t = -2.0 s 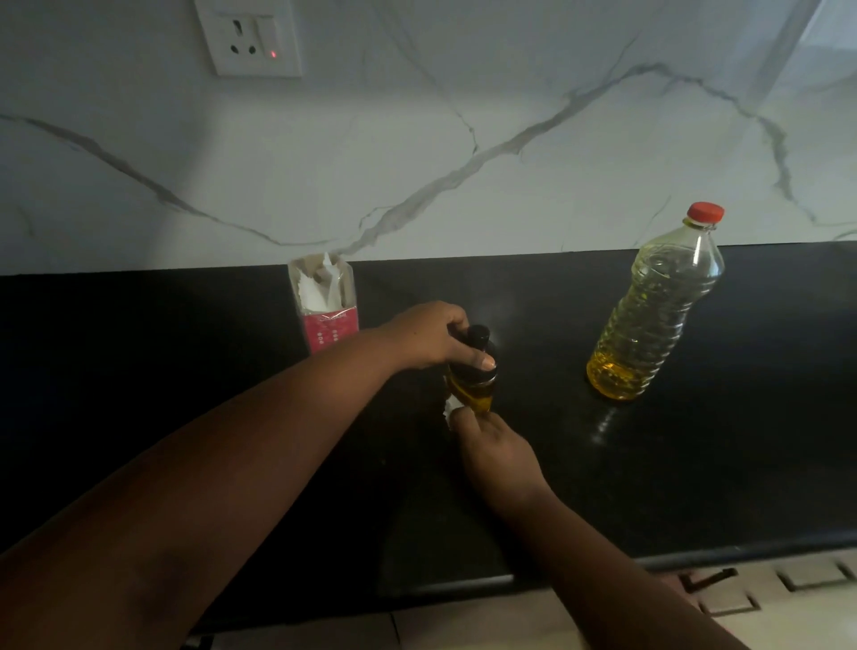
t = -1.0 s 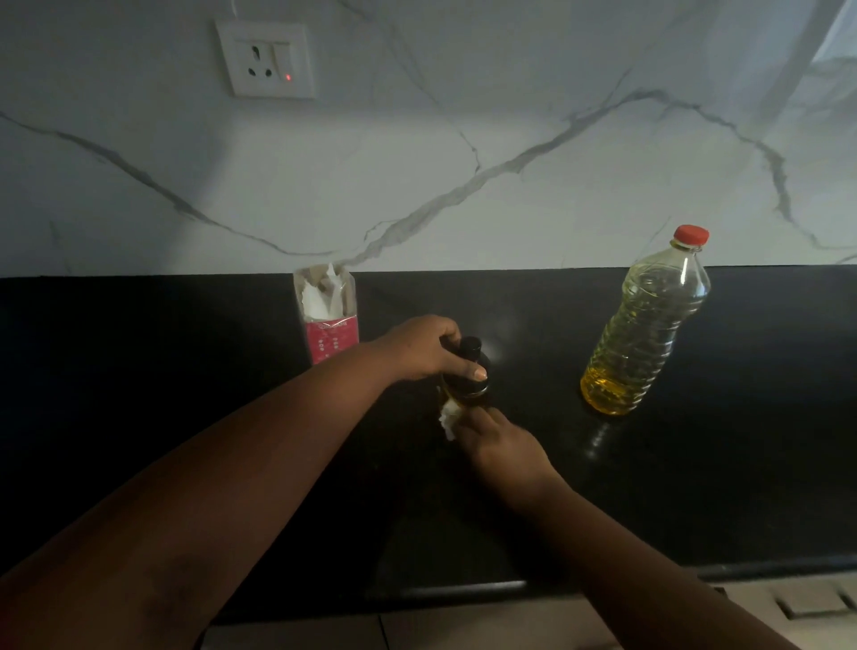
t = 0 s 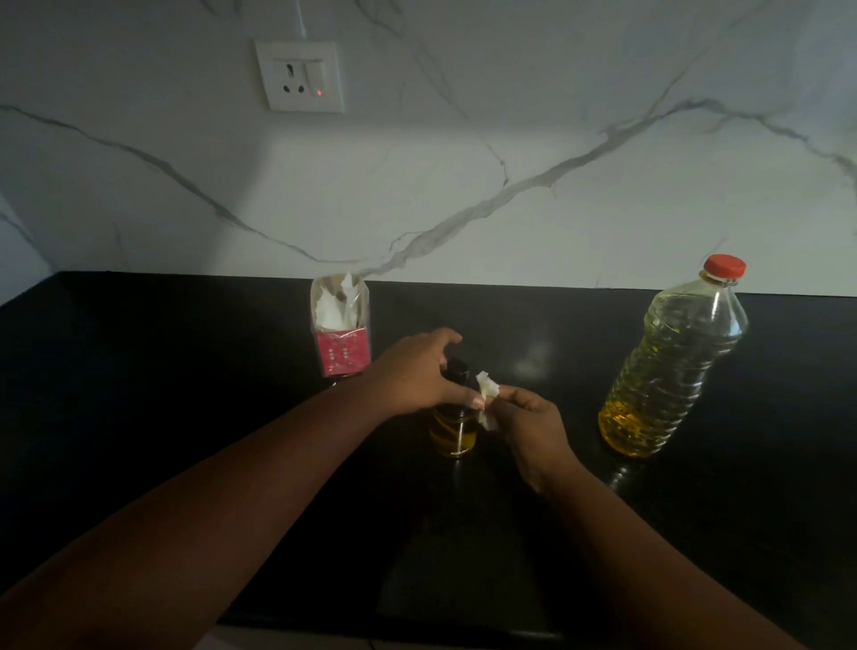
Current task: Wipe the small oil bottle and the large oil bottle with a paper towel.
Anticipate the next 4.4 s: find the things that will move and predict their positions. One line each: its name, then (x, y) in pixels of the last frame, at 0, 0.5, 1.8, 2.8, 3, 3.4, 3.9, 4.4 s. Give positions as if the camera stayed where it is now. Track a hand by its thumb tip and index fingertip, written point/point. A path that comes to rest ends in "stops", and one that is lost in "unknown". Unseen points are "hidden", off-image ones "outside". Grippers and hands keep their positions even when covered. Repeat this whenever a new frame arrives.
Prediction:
white paper towel: (486, 398) (475, 396) hidden (459, 428) (458, 421) (453, 386) (442, 398) (403, 399)
small oil bottle with black cap: (455, 413) (449, 413) (442, 414) (436, 418) (436, 420) (437, 428) (426, 431) (424, 433)
left hand: (480, 398)/(463, 332) (450, 408)/(461, 327) (432, 422)/(453, 347) (435, 411)/(428, 337) (437, 410)/(424, 339) (442, 416)/(420, 340) (438, 422)/(426, 341) (419, 417)/(424, 330)
right hand: (490, 405)/(479, 396) (483, 387)/(469, 395) (455, 385)/(438, 387) (463, 422)/(444, 418) (464, 429)/(447, 419) (458, 386)/(441, 388) (440, 429)/(435, 434) (414, 443)/(403, 424)

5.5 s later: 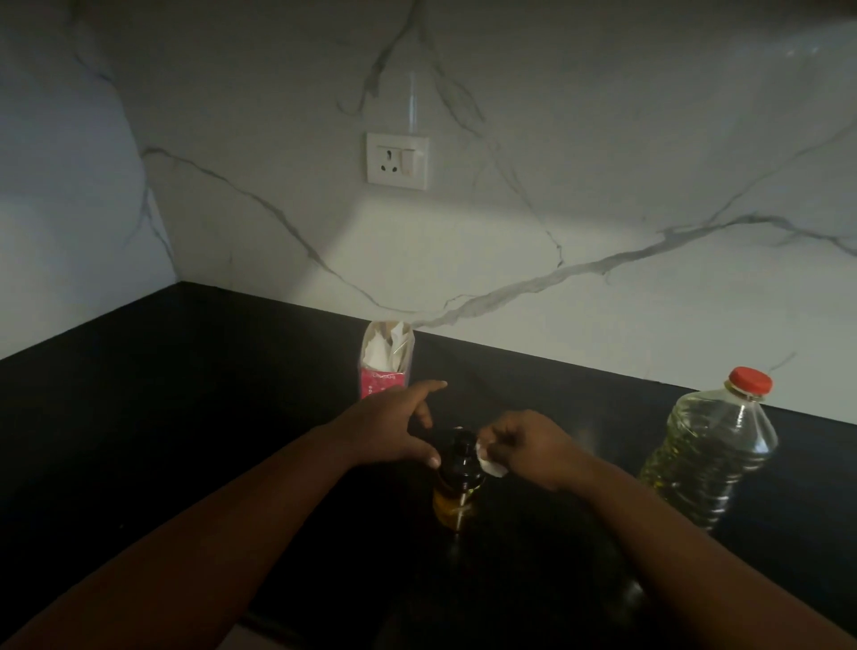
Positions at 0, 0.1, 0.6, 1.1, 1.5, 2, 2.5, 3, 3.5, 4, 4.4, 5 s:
white paper towel: (490, 461) (500, 451) (484, 447) (484, 426) (458, 435) (464, 441) (670, 493) (788, 421) (750, 430) (722, 525) (678, 569) (778, 424)
large clear oil bottle with red cap: (700, 462) (700, 462) (700, 462) (700, 462) (700, 462) (700, 462) (700, 462) (686, 468) (677, 465) (683, 466) stops
small oil bottle with black cap: (457, 481) (457, 481) (464, 483) (464, 483) (462, 483) (464, 484) (476, 490) stops
left hand: (442, 459)/(447, 380) (444, 453)/(451, 402) (467, 477)/(463, 443) (468, 478)/(463, 447) (468, 476)/(465, 450) (468, 479)/(465, 441) (565, 429)/(557, 373) (773, 387)/(790, 372) (753, 370)/(788, 365) (762, 378)/(802, 374) (779, 378)/(807, 374) (781, 379)/(809, 375)
right hand: (488, 448)/(481, 456) (499, 442)/(490, 444) (492, 448)/(486, 464) (488, 423)/(478, 411) (474, 453)/(460, 434) (480, 465)/(465, 444) (673, 502)/(674, 489) (802, 422)/(802, 402) (744, 458)/(745, 443) (719, 526)/(719, 526) (685, 565)/(691, 574) (784, 431)/(792, 416)

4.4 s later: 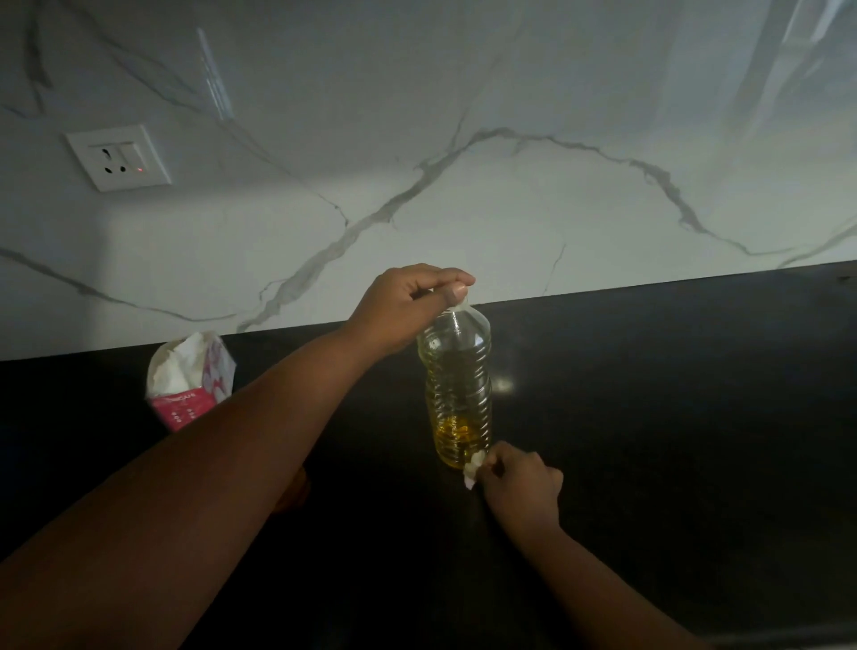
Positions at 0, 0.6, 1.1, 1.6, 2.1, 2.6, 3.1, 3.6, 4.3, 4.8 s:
white paper towel: (473, 468) (479, 321) (477, 465) (494, 347) (477, 339) (489, 451) (474, 299) (488, 386) (476, 348) (453, 333)
large clear oil bottle with red cap: (457, 378) (455, 380) (456, 380) (456, 380) (459, 379) (460, 377) (456, 377) (457, 378) (443, 377) (435, 379)
left hand: (463, 281)/(478, 271) (463, 282)/(478, 271) (456, 283)/(482, 278) (464, 280)/(478, 271) (464, 276)/(483, 265) (461, 277)/(483, 267) (456, 284)/(477, 266) (479, 279)/(478, 275) (444, 281)/(451, 282) (451, 284)/(416, 276)
right hand: (479, 461)/(481, 468) (485, 325)/(485, 310) (480, 462)/(474, 464) (495, 349)/(494, 340) (489, 339)/(485, 341) (494, 450)/(490, 425) (481, 299)/(484, 273) (492, 391)/(478, 376) (475, 350)/(472, 335) (470, 332)/(461, 322)

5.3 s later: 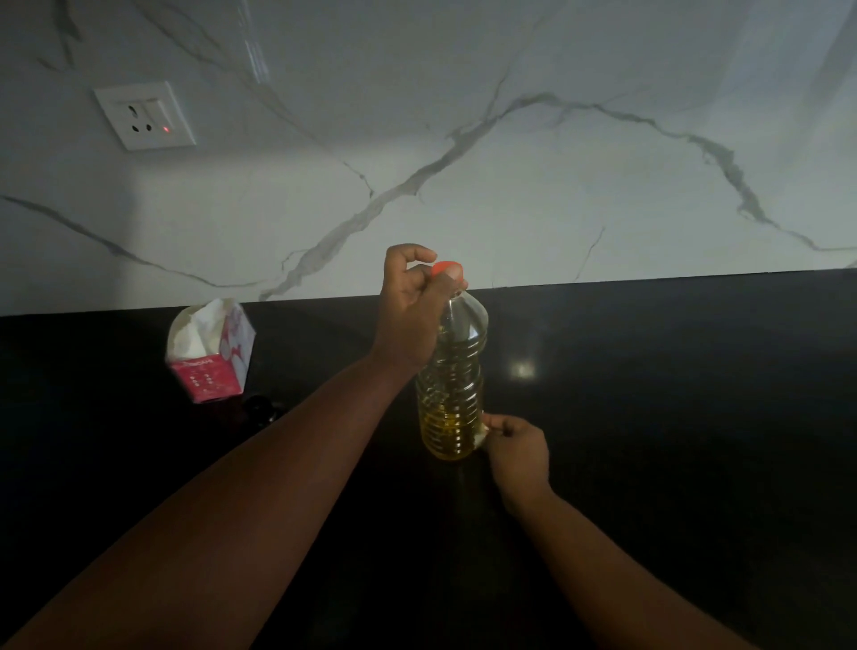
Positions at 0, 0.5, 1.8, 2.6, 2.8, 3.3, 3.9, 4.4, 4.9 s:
white paper towel: (481, 432) (473, 312) (467, 360) (457, 334) hidden hidden hidden (456, 401) (445, 417)
large clear oil bottle with red cap: (451, 365) (439, 365) (432, 349) (423, 369) (418, 373) (416, 374) (415, 374) (414, 374) (394, 371)
left hand: (461, 267)/(438, 255) (467, 286)/(434, 277) (467, 290)/(452, 277) (437, 307)/(418, 261) (427, 307)/(438, 288) (444, 316)/(441, 306) (443, 322)/(434, 256) (437, 324)/(433, 260) (393, 306)/(397, 296)
right hand: (482, 429)/(476, 418) (484, 303)/(480, 290) (472, 358)/(459, 350) (467, 329)/(451, 321) (461, 392)/(443, 383) (450, 374)/(437, 372) (436, 296)/(417, 284) (447, 387)/(432, 385) (444, 411)/(431, 406)

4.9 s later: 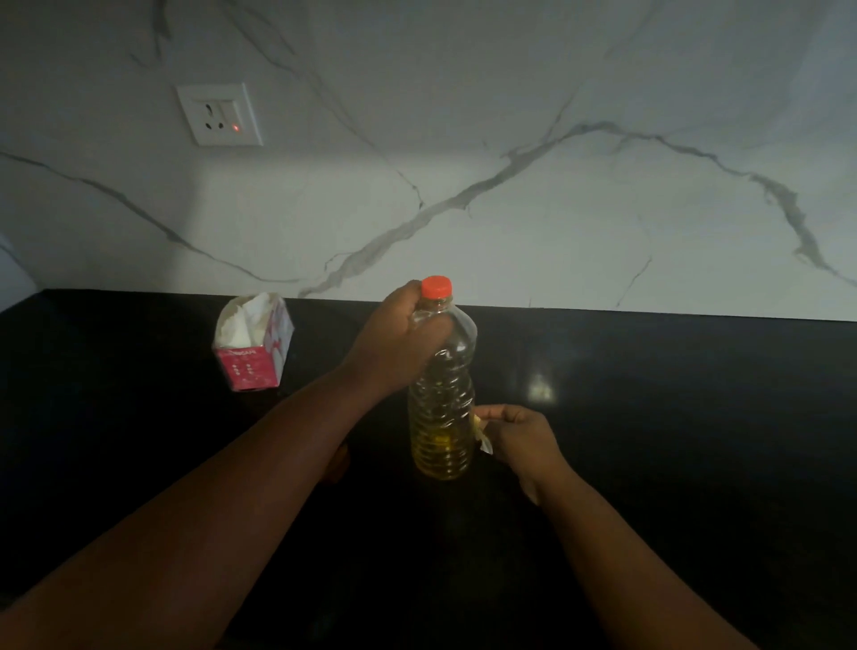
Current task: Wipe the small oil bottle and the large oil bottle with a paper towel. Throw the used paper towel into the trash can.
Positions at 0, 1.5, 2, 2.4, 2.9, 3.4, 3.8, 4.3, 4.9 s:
white paper towel: (481, 433) (463, 459) (464, 373) (474, 379) (486, 387) (467, 471) (498, 485) hidden hidden
large clear oil bottle with red cap: (442, 382) (436, 386) (433, 387) (434, 389) (431, 390) (433, 385) (432, 384) (425, 391) (425, 391)
left hand: (449, 319)/(450, 309) (462, 322)/(452, 313) (462, 321)/(449, 310) (455, 307)/(452, 311) (465, 340)/(443, 319) (464, 339)/(445, 313) (453, 362)/(395, 296) outside/(458, 500) outside
right hand: (480, 427)/(467, 420) (458, 461)/(449, 462) (460, 376)/(442, 365) (466, 333)/(455, 306) (456, 423)/(462, 387) (449, 505)/(441, 479) (483, 518)/(481, 498) outside/(509, 632) outside

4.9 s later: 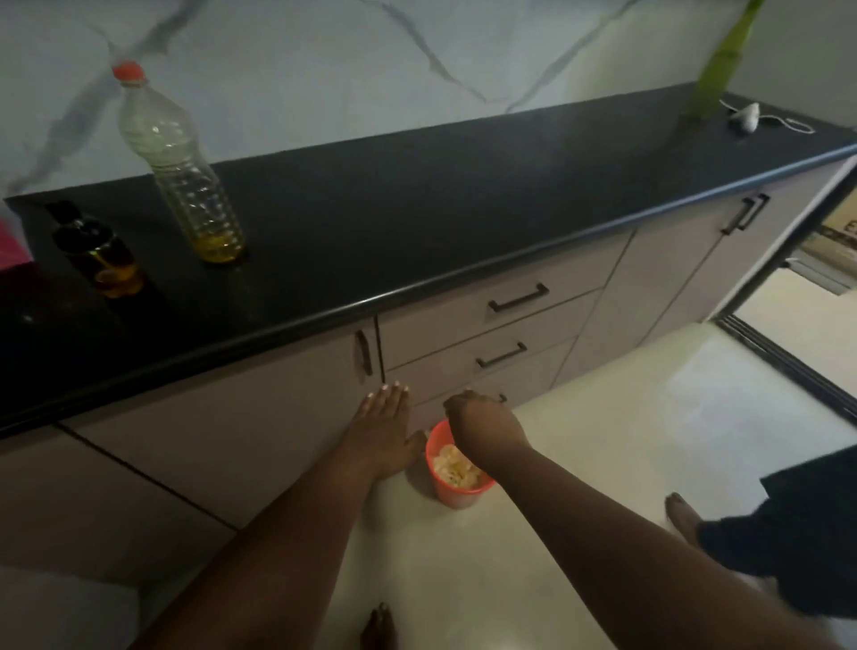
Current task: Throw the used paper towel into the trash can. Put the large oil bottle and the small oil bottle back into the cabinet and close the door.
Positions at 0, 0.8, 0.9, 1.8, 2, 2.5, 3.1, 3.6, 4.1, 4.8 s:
left hand: (424, 427)/(406, 383) (456, 442)/(446, 407) (460, 448)/(449, 416) (461, 468)/(448, 448) (458, 470)/(446, 450) (454, 474)/(441, 450) (386, 448)/(370, 420) (275, 446)/(248, 420) (168, 363)/(159, 382) (105, 211)/(73, 176)
right hand: (459, 415)/(451, 415) (494, 454)/(474, 439) (491, 461)/(474, 453) (468, 467)/(466, 458) (456, 476)/(462, 455) (447, 482)/(460, 465) (401, 474)/(408, 442) (287, 451)/(275, 412) (173, 384)/(157, 355) (128, 236)/(80, 160)

